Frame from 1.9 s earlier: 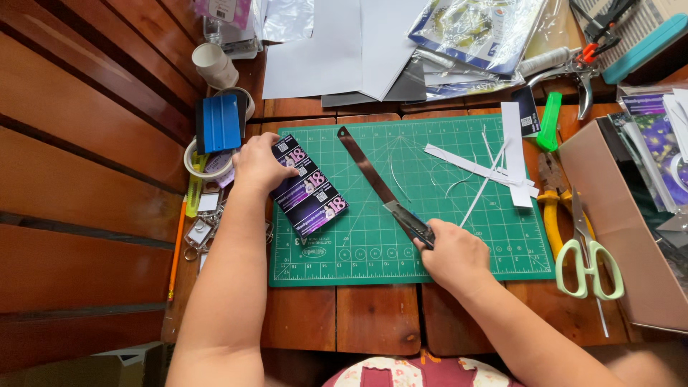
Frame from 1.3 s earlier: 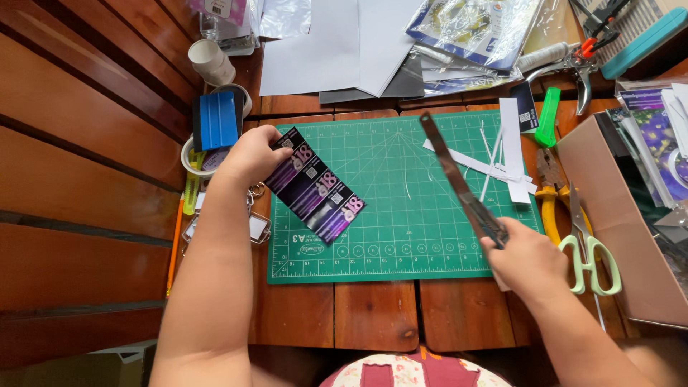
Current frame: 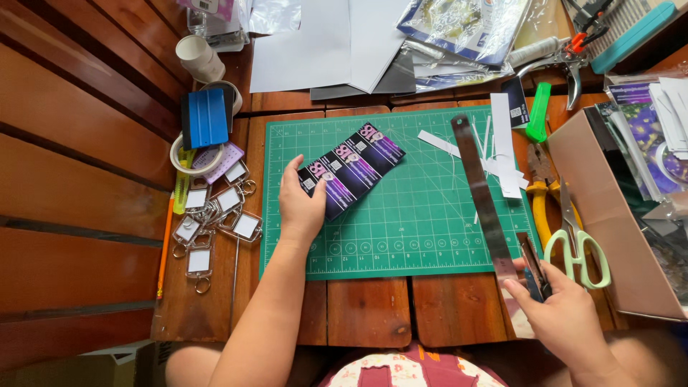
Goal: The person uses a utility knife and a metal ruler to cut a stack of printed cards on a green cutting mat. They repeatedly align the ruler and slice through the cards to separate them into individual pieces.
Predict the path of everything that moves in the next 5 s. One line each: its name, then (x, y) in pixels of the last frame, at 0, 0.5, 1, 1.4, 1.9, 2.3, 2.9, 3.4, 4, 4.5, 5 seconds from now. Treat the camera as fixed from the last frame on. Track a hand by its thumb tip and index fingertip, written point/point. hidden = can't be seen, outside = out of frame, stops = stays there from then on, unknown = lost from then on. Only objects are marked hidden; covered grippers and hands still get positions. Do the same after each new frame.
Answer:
metal ruler: (491, 223) (449, 214) (429, 209) (378, 198) stops
black and blue utility knife: (534, 268) (495, 252) (466, 236) (403, 221) (421, 250) (414, 254) stops
left hand: (321, 180)/(300, 157) (349, 182)/(327, 154) (370, 187)/(350, 158) (358, 187)/(347, 157) (376, 199)/(347, 161) (374, 194)/(347, 160) stops
right hand: (509, 283)/(514, 265) (466, 268)/(471, 249) (438, 264)/(446, 235) (406, 245)/(410, 218) (421, 268)/(421, 239) stops

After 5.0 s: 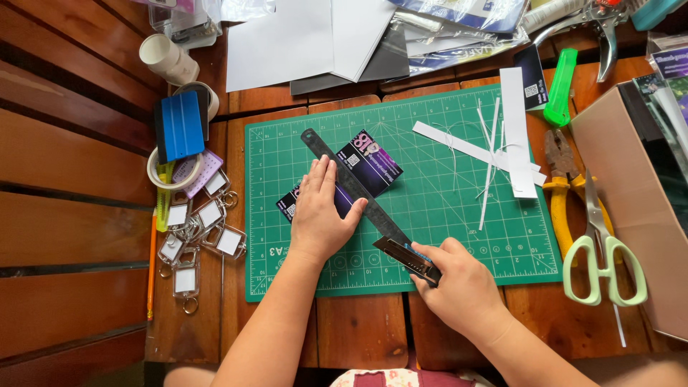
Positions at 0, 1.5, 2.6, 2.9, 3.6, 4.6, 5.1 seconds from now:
black and blue utility knife: (412, 261) (434, 232) (345, 170) (345, 169) (344, 173) (406, 229) (431, 257)
purple printed card strip: (340, 180) (339, 182) (337, 181) (336, 180) (337, 180) (313, 201) (313, 200)
right hand: (415, 279)/(415, 244) (415, 259)/(431, 224) (355, 186)/(344, 155) (356, 185)/(345, 154) (353, 185)/(340, 154) (418, 255)/(407, 218) (427, 291)/(440, 251)

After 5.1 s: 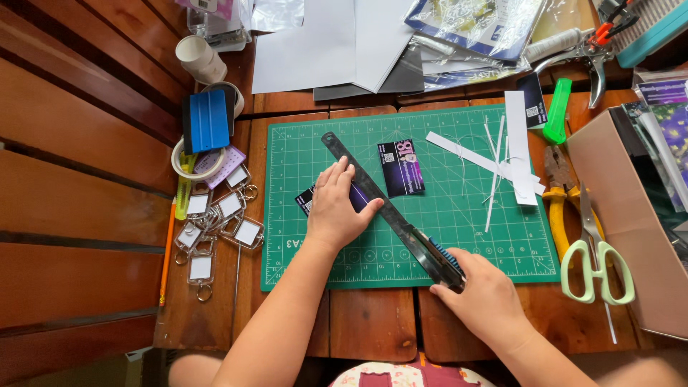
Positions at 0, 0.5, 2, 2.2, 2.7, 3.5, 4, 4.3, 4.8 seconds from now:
black and blue utility knife: (440, 257) (440, 261) (439, 262) (439, 262) (425, 214) (362, 174) (378, 190) (407, 222) (455, 185)
right hand: (435, 289)/(448, 251) (437, 289)/(447, 257) (439, 288)/(447, 259) (439, 288)/(448, 259) (425, 231)/(424, 206) (369, 189)/(362, 159) (388, 208)/(377, 178) (414, 238)/(401, 207) (453, 212)/(449, 191)

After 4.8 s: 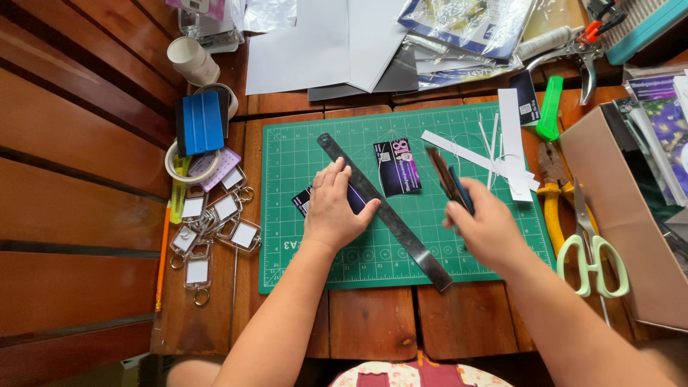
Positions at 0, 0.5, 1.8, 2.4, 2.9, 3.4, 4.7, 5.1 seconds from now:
metal ruler: (384, 211) (381, 212) (379, 212) (386, 190) (388, 183) (366, 207) (363, 210) (365, 219)
black and blue utility knife: (451, 183) (384, 124) (423, 263) (428, 243) (427, 243) (404, 256) (406, 271) (411, 286)
purple printed card strip: (329, 198) (330, 198) (340, 200) (344, 197) (352, 190) stops
purple printed card: (397, 167) (397, 167) (397, 167) (398, 166) (414, 155) stops
left hand: (377, 205)/(349, 171) (374, 206)/(347, 176) (349, 223)/(325, 183) (356, 226)/(332, 186) (344, 192)/(325, 166) (347, 198)/(336, 178) (352, 203)/(337, 182) (360, 214)/(335, 177)
right hand: (450, 209)/(446, 189) (373, 150)/(390, 153) (418, 286)/(433, 248) (447, 262)/(440, 245) (435, 262)/(428, 241) (413, 275)/(413, 253) (407, 292)/(408, 252) (412, 299)/(410, 261)

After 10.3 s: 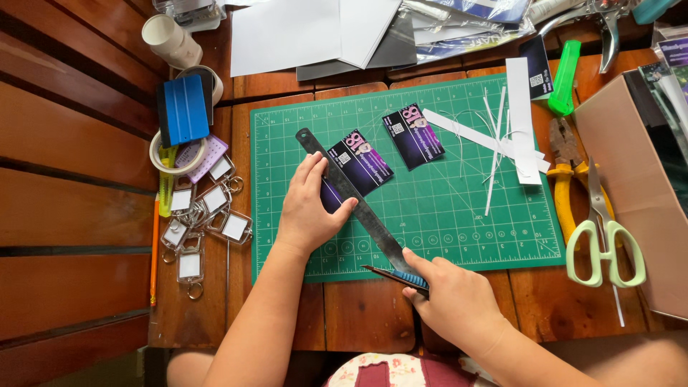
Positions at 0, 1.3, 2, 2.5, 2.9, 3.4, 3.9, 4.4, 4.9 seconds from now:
black and blue utility knife: (402, 278) (406, 278) (338, 157) (334, 168) (333, 174) (354, 193) (384, 230) (424, 263) (418, 270)
purple printed card strip: (349, 173) (350, 173) (337, 179) (346, 175) (346, 176) (345, 177) (328, 195) stops
left hand: (353, 199)/(324, 159) (354, 201)/(327, 160) (351, 203)/(324, 164) (343, 188)/(327, 162) (341, 191)/(327, 163) (352, 204)/(324, 164) stops
right hand: (408, 290)/(406, 250) (404, 293)/(406, 252) (347, 178)/(343, 146) (341, 184)/(335, 153) (342, 186)/(332, 154) (362, 211)/(352, 179) (396, 253)/(382, 217) (409, 300)/(433, 260) (415, 297)/(425, 272)

